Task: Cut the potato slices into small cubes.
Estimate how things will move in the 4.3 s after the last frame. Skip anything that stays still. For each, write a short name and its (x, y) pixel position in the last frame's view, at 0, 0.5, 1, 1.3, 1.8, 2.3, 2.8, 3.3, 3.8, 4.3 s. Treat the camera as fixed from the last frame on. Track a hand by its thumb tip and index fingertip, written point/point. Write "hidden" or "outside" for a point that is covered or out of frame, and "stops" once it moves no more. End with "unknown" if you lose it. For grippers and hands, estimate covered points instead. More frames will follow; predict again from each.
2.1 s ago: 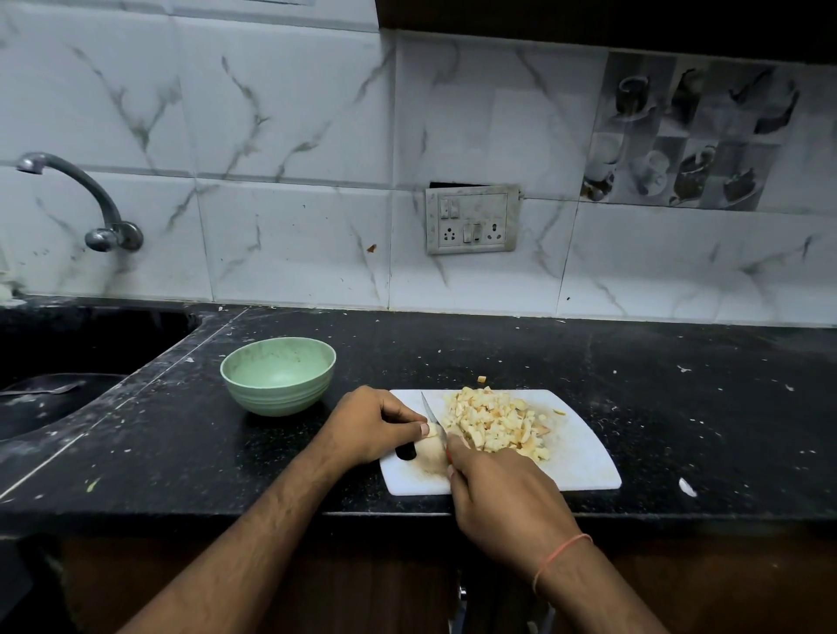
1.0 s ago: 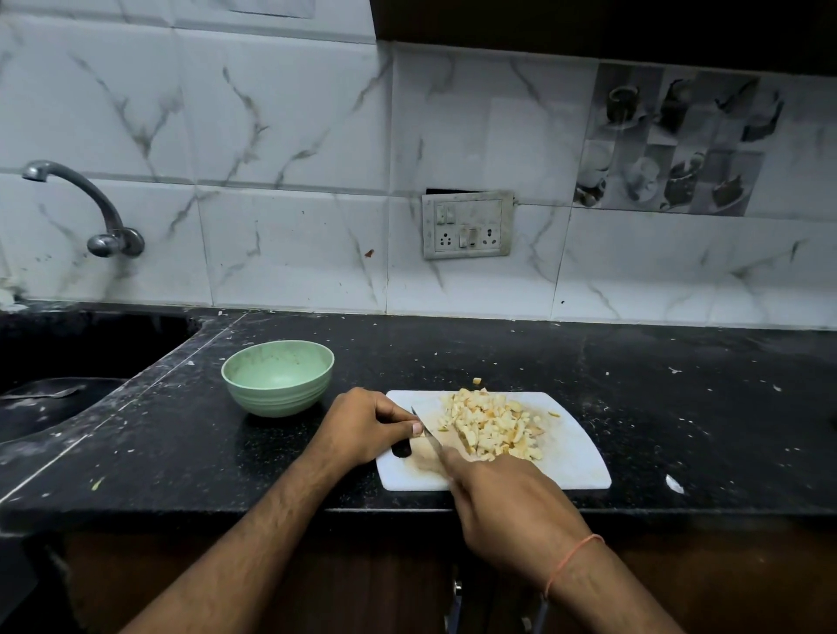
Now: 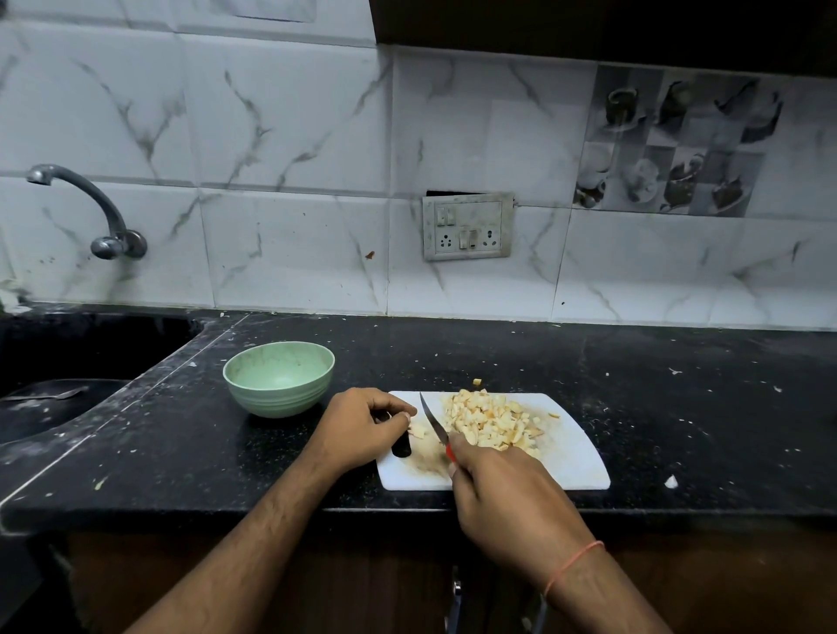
orange-handled knife: (449, 448) (438, 453) (440, 462) (450, 455) (437, 450) (449, 454) (438, 454) (487, 448) (539, 380) (550, 376)
left hand: (404, 418)/(413, 420) (417, 430)/(421, 428) (414, 427)/(415, 432) (418, 427)/(418, 431) (414, 428)/(417, 430) (416, 426)/(417, 430) (412, 426)/(414, 426) (413, 427)/(414, 427) (418, 420)/(433, 410) (472, 372)/(473, 360)
right hand: (458, 454)/(447, 413) (443, 460)/(439, 457) (449, 485)/(439, 433) (457, 462)/(447, 416) (445, 459)/(435, 419) (459, 458)/(445, 417) (449, 468)/(435, 428) (495, 457)/(474, 418) (561, 392)/(541, 380) (570, 385)/(550, 378)

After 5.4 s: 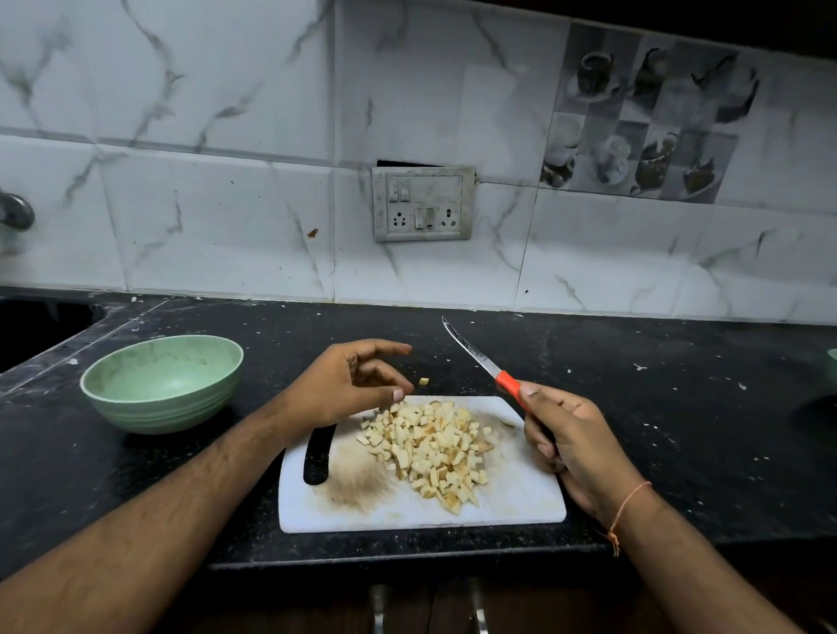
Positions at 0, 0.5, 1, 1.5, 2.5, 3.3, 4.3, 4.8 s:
orange-handled knife: (504, 379) (506, 375) (509, 376) (510, 374) (512, 372) (522, 371) stops
pile of potato cubes: (428, 447) (441, 457) (430, 450) stops
left hand: (398, 394)/(407, 349) (470, 484)/(495, 438) (441, 426)/(451, 415) (469, 381)/(472, 372) (478, 413)/(497, 408) (460, 355)/(459, 357) (438, 370)/(441, 373) (446, 357)/(442, 359)
right hand: (526, 389)/(504, 383) (528, 390)/(509, 385) (530, 388)/(512, 381) (532, 387)/(515, 382) (533, 384)/(514, 383) (542, 381)/(523, 382) stops

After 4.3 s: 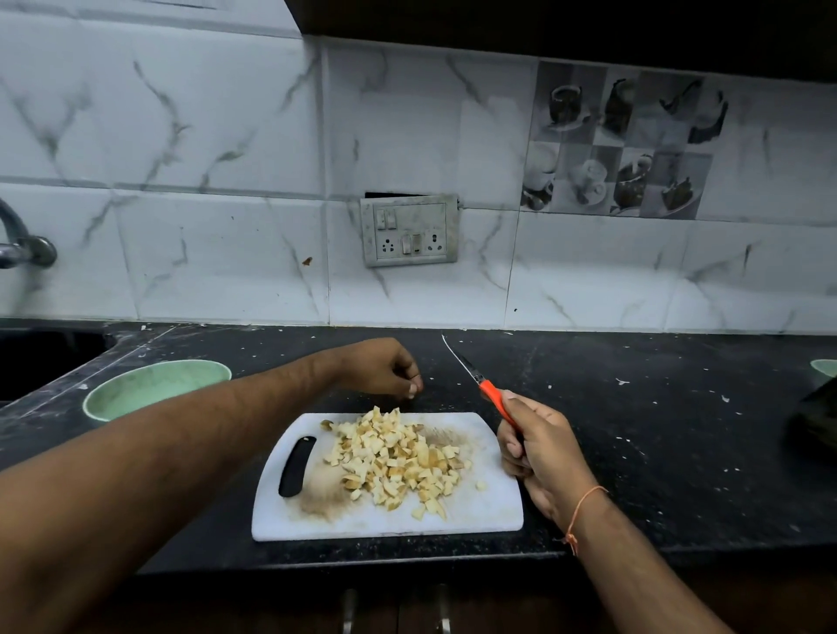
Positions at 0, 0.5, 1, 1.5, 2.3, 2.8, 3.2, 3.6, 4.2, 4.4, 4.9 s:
left hand: (414, 388)/(418, 391) (413, 375)/(413, 377) (369, 407)/(360, 442) (372, 412)/(387, 387) (301, 438)/(317, 436) (304, 426)/(290, 435) (361, 406)/(371, 412) (420, 453)/(454, 455) (423, 425)/(447, 419) (426, 412)/(446, 405) (353, 389)/(372, 376)

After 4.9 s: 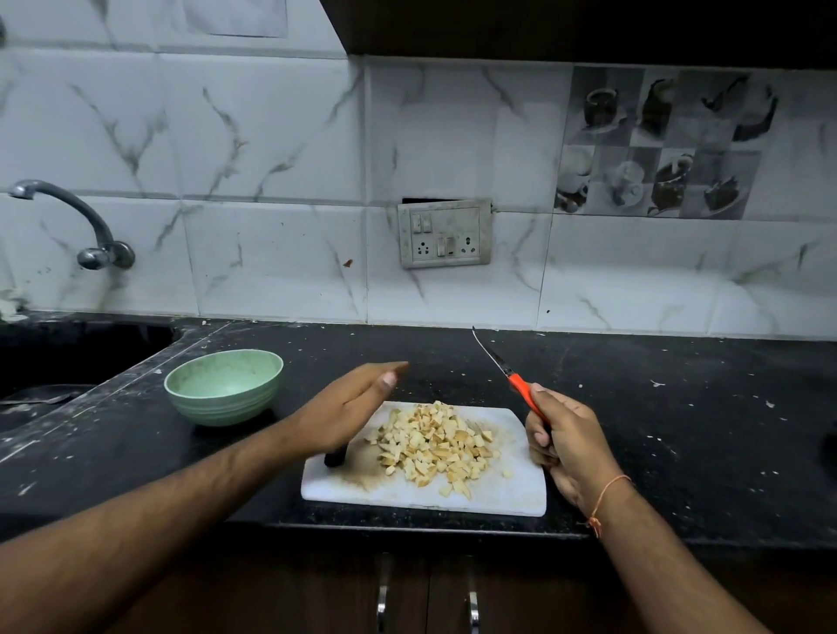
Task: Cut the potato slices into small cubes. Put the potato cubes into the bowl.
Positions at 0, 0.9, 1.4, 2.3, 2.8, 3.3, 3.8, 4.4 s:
orange-handled knife: (515, 379) (536, 437) (527, 399) (524, 413) (561, 431) stops
left hand: (391, 377)/(407, 367) (369, 391)/(387, 382) (369, 389)/(385, 380) (371, 386)/(388, 394) (368, 384)/(386, 391) (350, 401)/(342, 389) (348, 399)/(346, 413) (333, 411)/(353, 419)
right hand: (533, 389)/(517, 393) (548, 451)/(533, 417) (541, 406)/(530, 389) (536, 412)/(528, 408) (560, 425)/(565, 423) (523, 424)/(521, 393) stops

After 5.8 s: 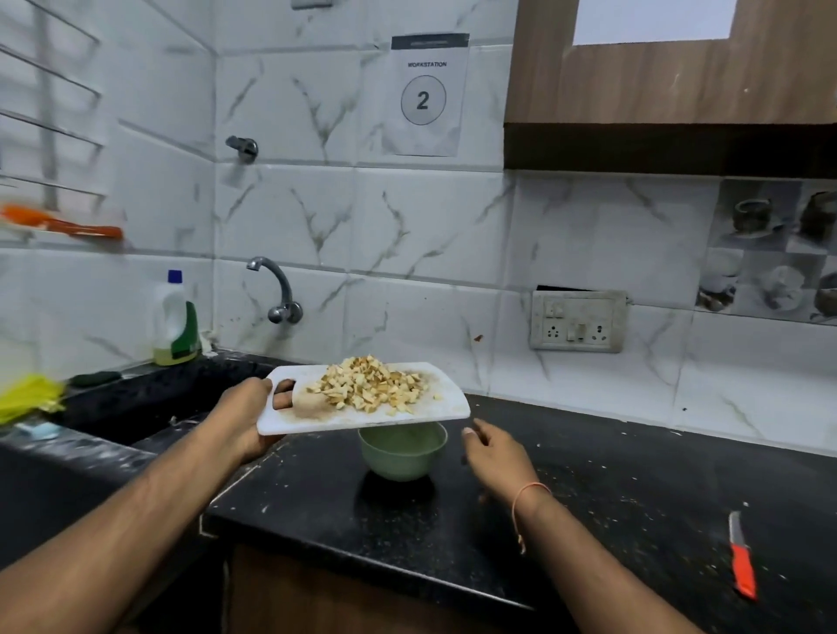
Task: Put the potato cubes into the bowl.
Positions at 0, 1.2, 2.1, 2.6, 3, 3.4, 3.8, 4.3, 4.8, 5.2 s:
white cutting board: (365, 396) (537, 422) (539, 437) stops
pile of potato cubes: (368, 386) (541, 414) (543, 430) stops
left hand: (269, 389)/(288, 386) (451, 404)/(467, 406) (464, 403)/(478, 404) stops
right hand: (466, 428)/(475, 417) (682, 473)/(667, 477) (574, 441)/(573, 424) (602, 443)/(581, 427) (642, 445)/(618, 430) (595, 422)/(581, 409) (598, 444)/(585, 421) (585, 442)/(574, 420) (599, 449)/(597, 442) (615, 457)/(577, 428)

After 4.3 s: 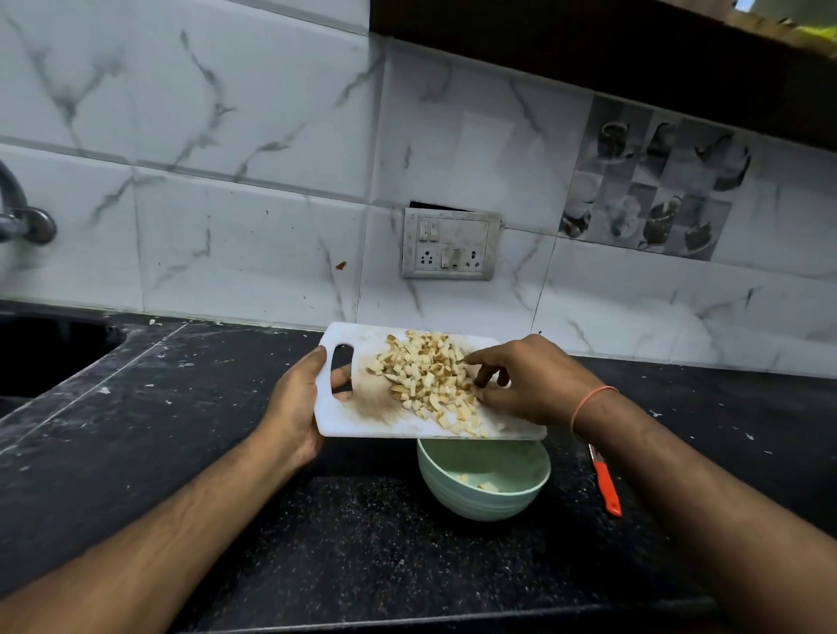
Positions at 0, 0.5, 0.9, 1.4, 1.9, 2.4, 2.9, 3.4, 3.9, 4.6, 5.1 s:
right hand: (476, 388)/(462, 361) (490, 392)/(487, 384) (508, 400)/(465, 370) (537, 431)/(479, 373) (533, 436)/(478, 373) (525, 435)/(472, 370) (526, 434)/(470, 366) (533, 436)/(502, 379) (510, 396)/(497, 356) (358, 368)/(365, 354) (419, 415)/(410, 413)

